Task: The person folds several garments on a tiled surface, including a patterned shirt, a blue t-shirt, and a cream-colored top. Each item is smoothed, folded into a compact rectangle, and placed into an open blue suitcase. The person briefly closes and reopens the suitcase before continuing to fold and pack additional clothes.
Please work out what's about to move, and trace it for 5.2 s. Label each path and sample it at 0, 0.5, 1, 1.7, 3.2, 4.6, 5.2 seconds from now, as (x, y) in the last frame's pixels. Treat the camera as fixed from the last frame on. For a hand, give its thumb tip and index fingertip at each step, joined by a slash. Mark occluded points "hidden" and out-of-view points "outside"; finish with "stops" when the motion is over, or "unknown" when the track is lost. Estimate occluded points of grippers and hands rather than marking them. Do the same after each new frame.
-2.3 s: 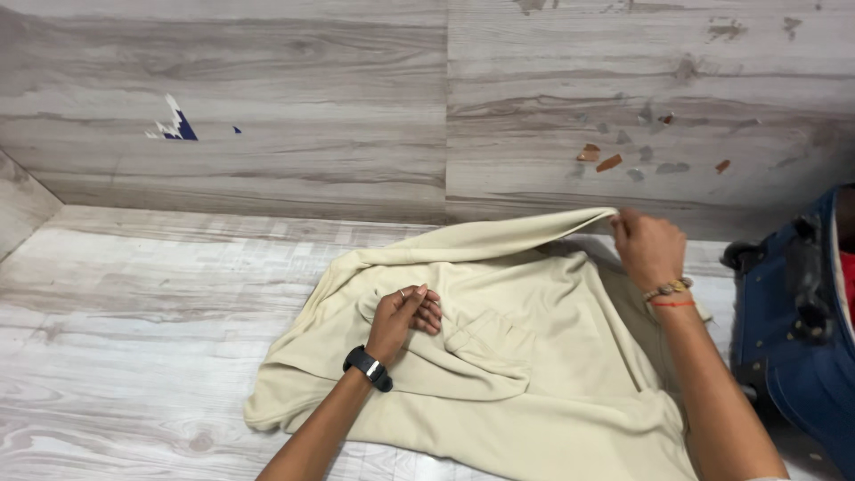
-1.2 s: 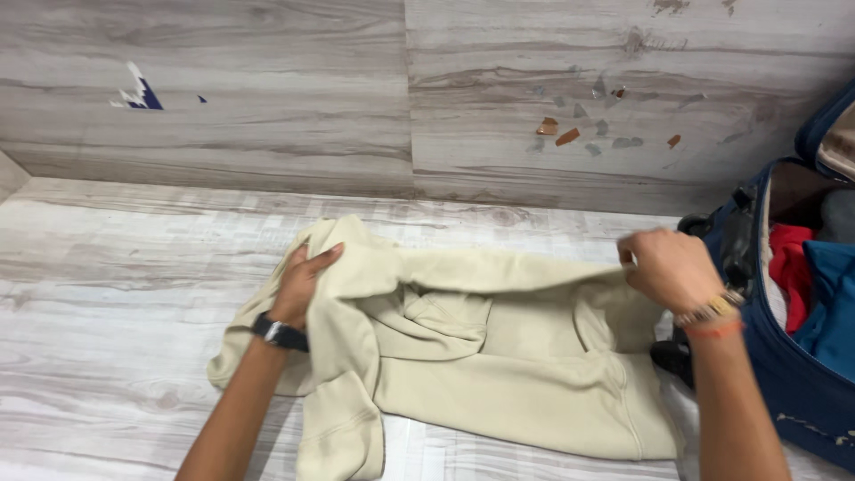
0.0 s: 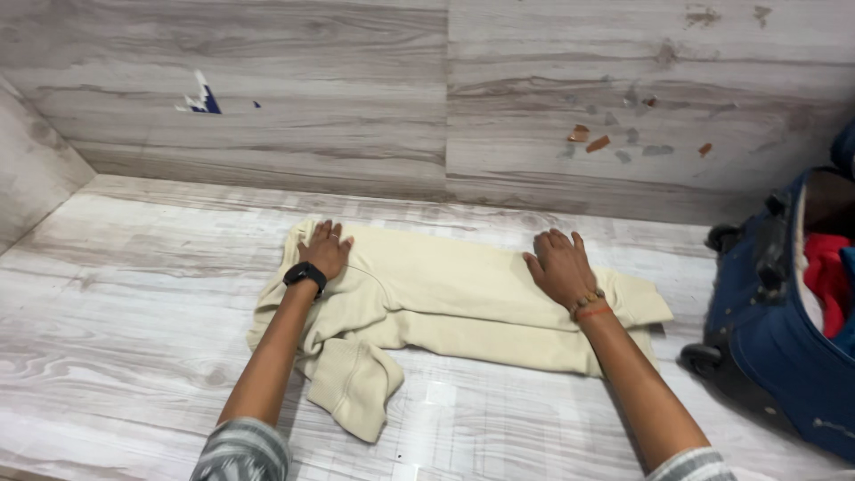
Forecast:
cream sweatshirt: (454, 301) (462, 301) (446, 286) (460, 294) (463, 307) (386, 291) (527, 282)
left hand: (351, 242)/(339, 225) (298, 245)/(329, 244) (314, 304)/(330, 300) (347, 315)/(355, 288) (352, 239)/(339, 245) (409, 282)/(443, 275) (468, 298)/(481, 288)
right hand: (529, 256)/(539, 246) (367, 409)/(362, 370) (517, 239)/(509, 249) (492, 286)/(477, 248) (586, 293)/(604, 291) (494, 263)/(503, 277) (610, 235)/(610, 216)

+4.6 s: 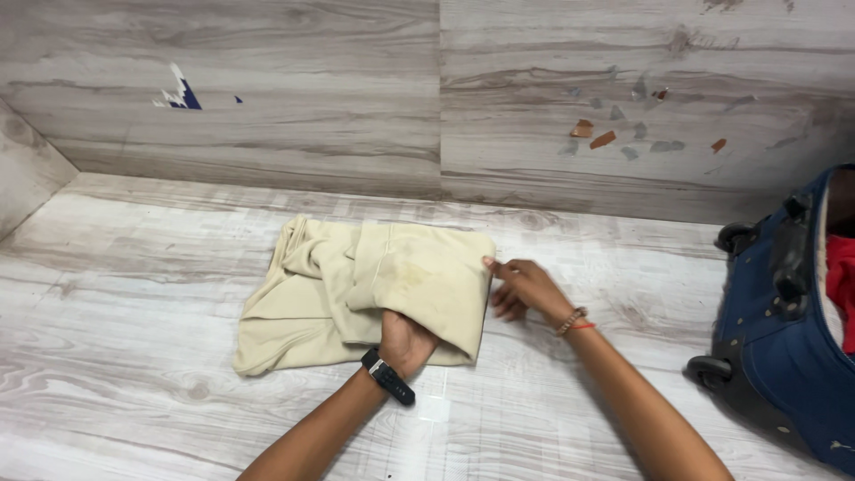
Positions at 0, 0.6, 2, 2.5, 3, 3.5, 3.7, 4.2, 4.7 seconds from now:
cream sweatshirt: (374, 291) (521, 282) (462, 289) outside outside outside outside outside outside
blue suitcase: (791, 321) (791, 321) (791, 321) (791, 321) (791, 321) outside outside outside outside
left hand: (398, 283)/(434, 274) (458, 302)/(473, 290) (428, 292)/(449, 286) outside outside outside outside outside outside/(814, 251)
right hand: (487, 262)/(496, 276) (610, 234)/(611, 212) (502, 254)/(515, 206) outside outside outside outside outside outside

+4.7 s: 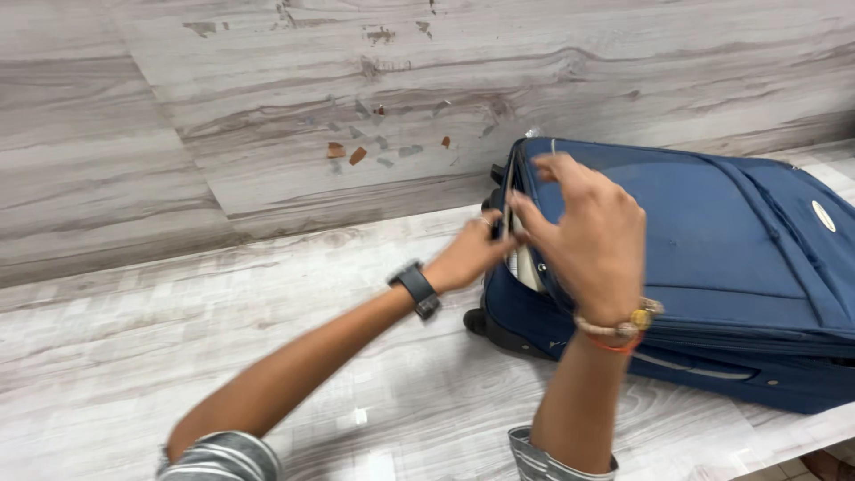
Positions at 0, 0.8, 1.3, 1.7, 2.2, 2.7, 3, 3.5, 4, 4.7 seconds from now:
cream sweatshirt: (526, 267) (526, 267) (526, 267) (526, 267) (526, 267) (526, 267) (526, 267) (526, 267) (526, 267) (599, 231)
blue suitcase: (675, 261) (711, 270) (695, 265) (678, 265) (692, 259) (712, 266) (713, 264) (730, 269) (637, 259) (563, 251)
left hand: (525, 239)/(502, 227) (573, 252)/(543, 274) (547, 257)/(495, 208) (535, 256)/(495, 222) (536, 246)/(513, 198) (625, 300)/(630, 213) (621, 311)/(636, 221) (693, 214)/(700, 168) unknown
right hand: (517, 199)/(545, 170) (574, 238)/(604, 194) (552, 264)/(580, 202) (557, 321)/(537, 229) (535, 277)/(544, 222) (626, 313)/(647, 220) (633, 309)/(649, 220) (836, 174)/(839, 179) (718, 207)/(766, 194) (632, 268)/(660, 213)

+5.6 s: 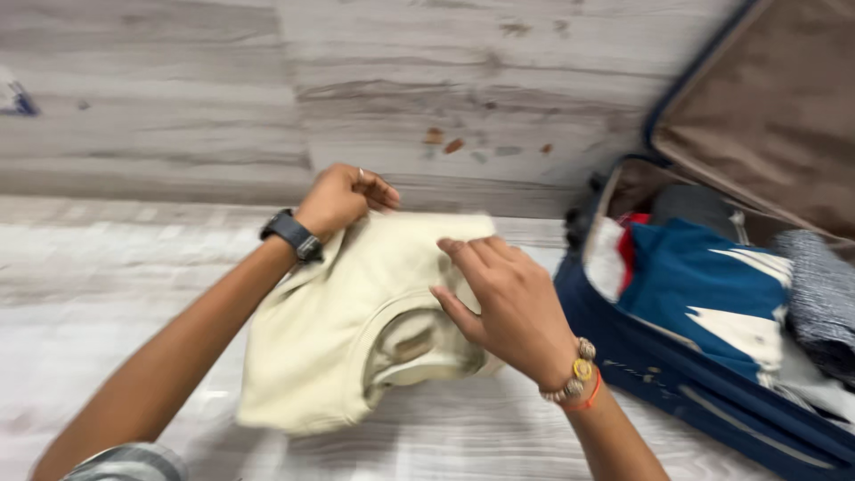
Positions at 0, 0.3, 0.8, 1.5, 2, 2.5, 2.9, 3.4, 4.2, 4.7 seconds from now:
cream sweatshirt: (367, 314) (343, 326) (335, 332) (355, 354) (360, 336) (350, 332) (339, 325) (390, 356) (380, 352) (383, 353)
left hand: (365, 202)/(386, 191) (358, 333)/(373, 262) (330, 377)/(360, 323) (403, 227)/(388, 219) (402, 271)/(393, 267) (359, 247)/(383, 262) (348, 255)/(373, 263) (389, 312)/(381, 274) (245, 225)/(224, 204) (329, 351)/(334, 326)
right hand: (444, 299)/(452, 250) (425, 371)/(437, 330) (417, 372)/(437, 378) (417, 307)/(417, 288) (322, 447)/(310, 424) (329, 410)/(326, 335) (484, 307)/(493, 286) (387, 304)/(400, 259) (386, 300)/(411, 266) (383, 304)/(407, 267)

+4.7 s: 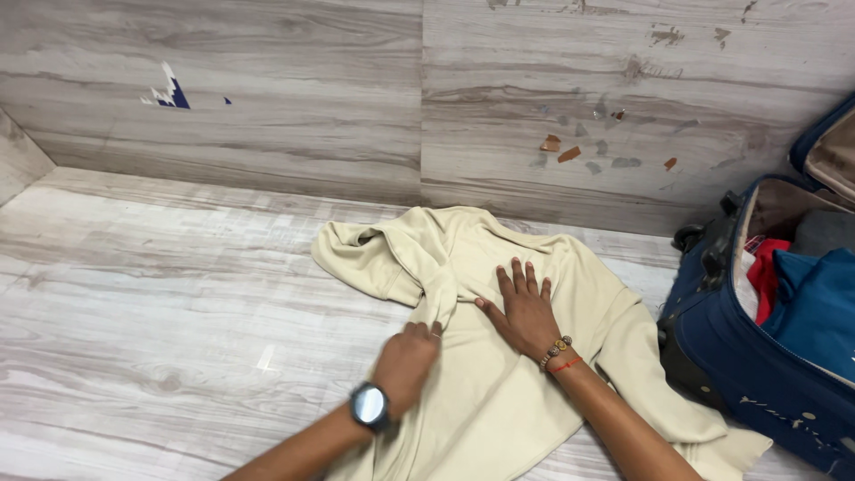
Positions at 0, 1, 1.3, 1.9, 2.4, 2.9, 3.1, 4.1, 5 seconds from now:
cream sweatshirt: (488, 354) (481, 328) (498, 345) (312, 376) (222, 354) (253, 345) (233, 342) (237, 352) (237, 352)
blue t-shirt with white spider logo: (815, 307) (815, 307) (815, 307) (815, 307) (815, 307) (815, 307) (815, 307) outside (735, 197)
left hand: (421, 345)/(426, 320) (458, 224)/(445, 220) (467, 206)/(460, 182) (216, 109)/(101, 16) (249, 126)/(250, 98) (327, 242)/(306, 220) (313, 235)/(292, 211) (809, 330)/(763, 249) (578, 207)/(588, 213)
right hand: (477, 303)/(501, 267) (537, 245)/(556, 241) (582, 203)/(579, 192) (344, 425)/(337, 367) outside/(205, 453) (388, 389)/(381, 346) (458, 464)/(426, 390) (854, 317)/outside (700, 276)/(724, 247)

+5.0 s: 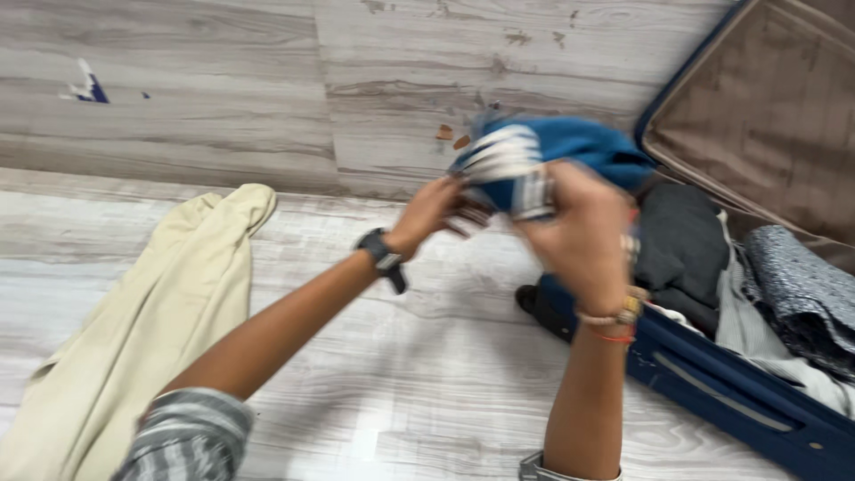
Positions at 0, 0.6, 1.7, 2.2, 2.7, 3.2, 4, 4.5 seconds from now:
blue t-shirt with white spider logo: (548, 160) (363, 295) (338, 275) (305, 255) (339, 285) (238, 274) (360, 314) (331, 330)
left hand: (454, 182)/(469, 189) (353, 252)/(343, 235) (349, 230)/(345, 218) (323, 156)/(300, 148) (319, 243)/(308, 226) (240, 175)/(241, 164) (361, 233)/(324, 210) (366, 215)/(367, 205)
right hand: (514, 221)/(530, 196) (404, 300)/(404, 244) (380, 313)/(385, 290) (432, 169)/(415, 146) (451, 175)/(443, 169) (396, 348)/(355, 287) (397, 259)/(417, 232) (336, 271)/(355, 250)

